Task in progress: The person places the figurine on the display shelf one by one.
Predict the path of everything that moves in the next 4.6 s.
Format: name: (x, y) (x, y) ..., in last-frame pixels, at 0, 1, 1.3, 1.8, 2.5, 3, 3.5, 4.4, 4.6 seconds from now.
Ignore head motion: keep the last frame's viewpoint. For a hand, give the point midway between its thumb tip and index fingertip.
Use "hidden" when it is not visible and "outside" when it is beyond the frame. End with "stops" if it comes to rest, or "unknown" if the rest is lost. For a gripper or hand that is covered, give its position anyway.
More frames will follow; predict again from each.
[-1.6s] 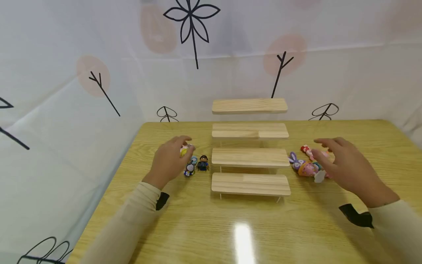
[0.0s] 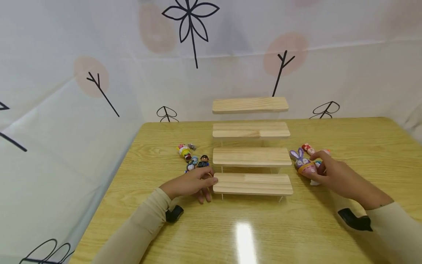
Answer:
purple bunny figurine in a cup: (307, 169) (305, 173) (304, 171) (307, 169) (307, 160) (311, 153) (310, 142) (280, 133) (270, 130)
right hand: (313, 165) (309, 169) (307, 170) (310, 167) (313, 159) (317, 152) (316, 142) (286, 132) (277, 130)

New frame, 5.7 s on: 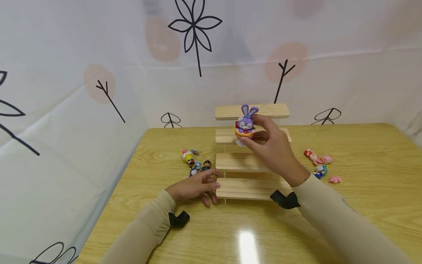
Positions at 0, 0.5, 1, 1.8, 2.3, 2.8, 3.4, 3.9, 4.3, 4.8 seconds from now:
purple bunny figurine in a cup: (245, 129) (238, 124) (232, 124) stops
right hand: (251, 128) (244, 124) (238, 123) (235, 125) (245, 127) (266, 137) (302, 134) (322, 132) (323, 140) (320, 149)

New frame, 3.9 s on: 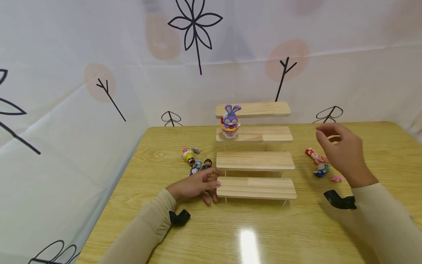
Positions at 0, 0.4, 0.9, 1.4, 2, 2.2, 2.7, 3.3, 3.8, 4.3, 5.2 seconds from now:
pink and red Piglet figurine: (314, 155) (314, 155) (314, 155) (314, 155) (309, 154) (309, 154) (308, 155) (308, 154) (308, 155) (307, 154) (307, 149)
right hand: (324, 130) (325, 139) (322, 148) (320, 150) (320, 152) (319, 153) (317, 155) (318, 154) (315, 155) (315, 155) (314, 151)

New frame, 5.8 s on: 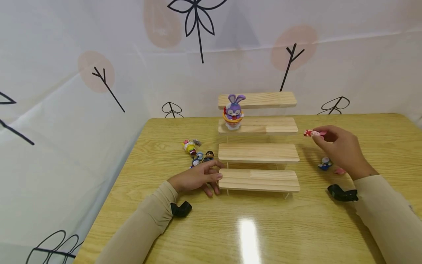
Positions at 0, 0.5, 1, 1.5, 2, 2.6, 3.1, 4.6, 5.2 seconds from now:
pink and red Piglet figurine: (314, 133) (318, 126) (320, 122) (301, 117) (279, 118) (263, 119) (259, 117) (253, 118) (254, 119)
right hand: (321, 134) (327, 126) (328, 121) (309, 116) (288, 115) (272, 114) (266, 112) (257, 112) (258, 113)

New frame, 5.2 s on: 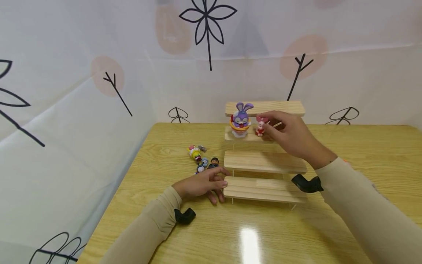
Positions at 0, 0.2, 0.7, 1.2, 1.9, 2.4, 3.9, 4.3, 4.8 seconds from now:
right hand: (265, 121) (266, 120) (287, 123) (314, 134) (333, 147) (345, 148) (349, 165) (350, 166) (356, 166)

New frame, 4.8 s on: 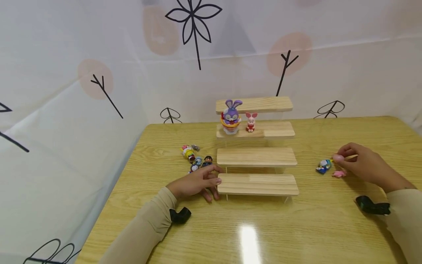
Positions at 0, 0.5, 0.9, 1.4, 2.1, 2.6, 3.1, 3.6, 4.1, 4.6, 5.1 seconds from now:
round pink figurine with orange trim: (338, 158) (338, 156) (337, 156) (336, 158) (336, 157) (336, 154) (332, 148) (324, 145) (309, 140) (289, 132) (275, 127)
right hand: (343, 157) (344, 155) (342, 156) (342, 155) (341, 155) (340, 151) (335, 144) (327, 141) (311, 137) (292, 130) (278, 125)

